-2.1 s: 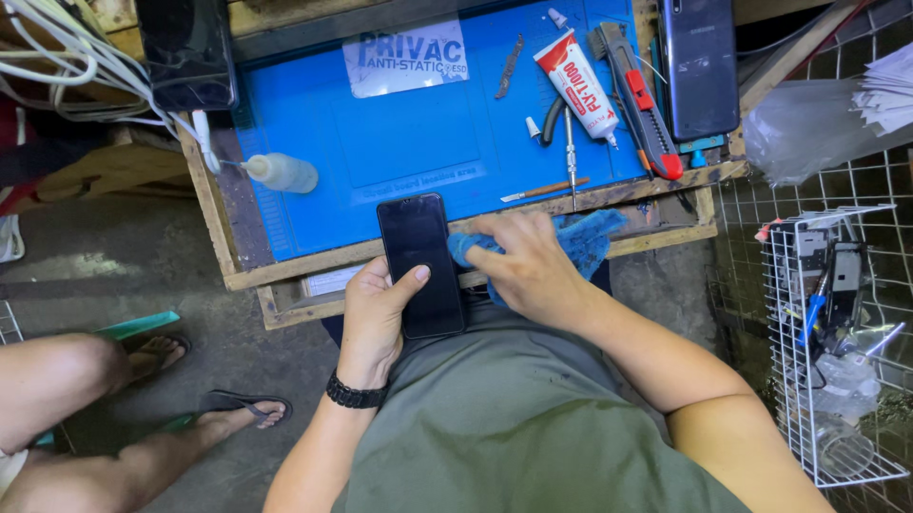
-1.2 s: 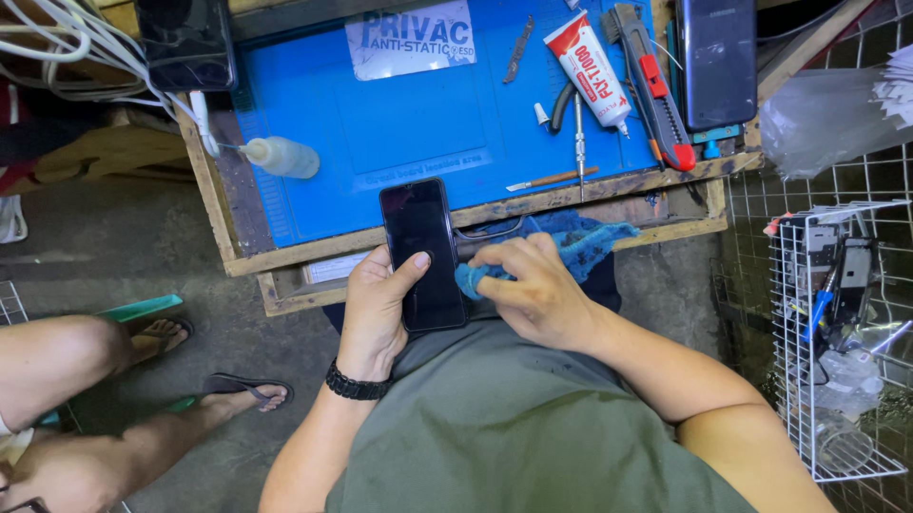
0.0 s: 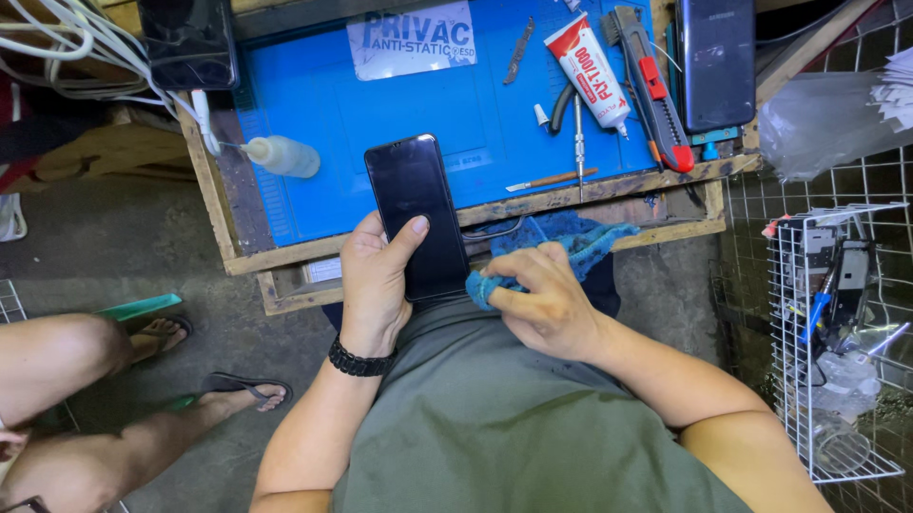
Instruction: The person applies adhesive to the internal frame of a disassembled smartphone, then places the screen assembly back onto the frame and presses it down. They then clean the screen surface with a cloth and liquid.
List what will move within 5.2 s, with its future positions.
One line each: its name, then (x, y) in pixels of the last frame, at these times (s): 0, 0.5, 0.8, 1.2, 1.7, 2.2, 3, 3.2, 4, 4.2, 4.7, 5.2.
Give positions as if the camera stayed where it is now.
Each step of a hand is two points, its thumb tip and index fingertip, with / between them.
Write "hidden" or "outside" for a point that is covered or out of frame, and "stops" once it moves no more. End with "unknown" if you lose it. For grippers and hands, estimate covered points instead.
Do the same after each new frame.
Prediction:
black smartphone: (417, 218) (455, 239) (460, 246) (465, 255) (462, 268) (440, 207) (433, 220) (438, 227) (463, 255) (463, 260) (461, 270) (462, 277)
blue cleaning cloth: (565, 245) (521, 233) (521, 235) (515, 232) (533, 233) (533, 240) (551, 242) (554, 242) (529, 239) (527, 240) (515, 241) (482, 222)
left hand: (424, 222)/(418, 202) (458, 257)/(454, 227) (463, 267)/(460, 239) (464, 277)/(458, 252) (447, 275)/(468, 229) (428, 216)/(407, 168) (439, 222)/(408, 188) (444, 227)/(415, 189) (472, 262)/(461, 213) (471, 266)/(465, 219) (469, 276)/(464, 239) (473, 280)/(469, 237)
right hand: (507, 310)/(484, 297) (542, 236)/(537, 216) (546, 232)/(526, 217) (523, 235)/(499, 215) (519, 228)/(505, 202) (524, 242)/(536, 214) (472, 260)/(474, 220) (468, 252)/(471, 208) (539, 235)/(532, 211) (550, 243)/(537, 226) (534, 249)/(507, 234) (504, 244)/(472, 229)

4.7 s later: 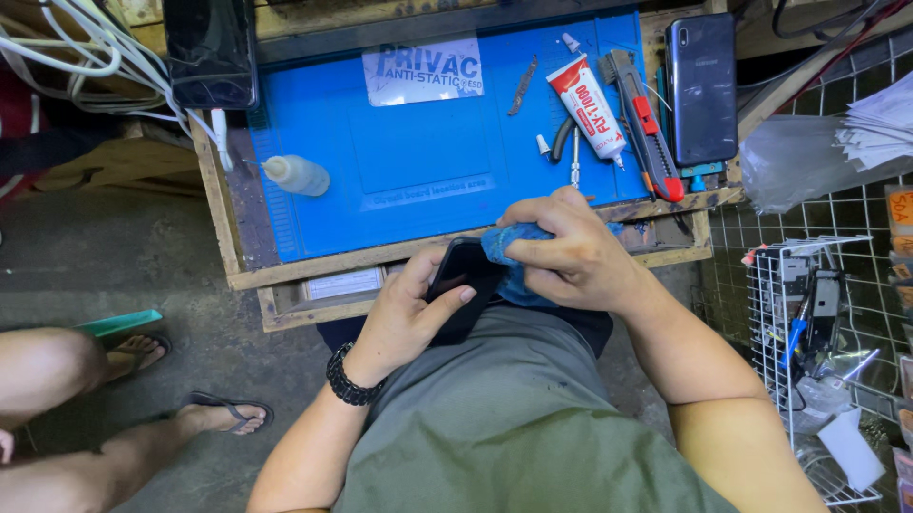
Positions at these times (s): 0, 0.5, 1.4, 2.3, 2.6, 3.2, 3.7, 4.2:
black smartphone: (461, 286) (462, 293) (453, 267) (424, 237) (422, 237) (440, 256) (461, 277) (464, 305)
blue cleaning cloth: (515, 259) (484, 240) (514, 257) (552, 276) (554, 269) (554, 268) (516, 240) (517, 259)
left hand: (469, 292)/(464, 256) (473, 296)/(469, 254) (452, 252)/(443, 220) (414, 215)/(404, 191) (418, 218)/(404, 195) (440, 243)/(422, 207) (465, 275)/(455, 235) (482, 302)/(485, 258)
right hand: (533, 267)/(507, 252) (505, 262)/(474, 247) (527, 261)/(510, 238) (511, 341)/(495, 327) (507, 330)/(495, 309) (510, 316)/(494, 296) (519, 244)/(503, 208) (509, 274)/(489, 246)

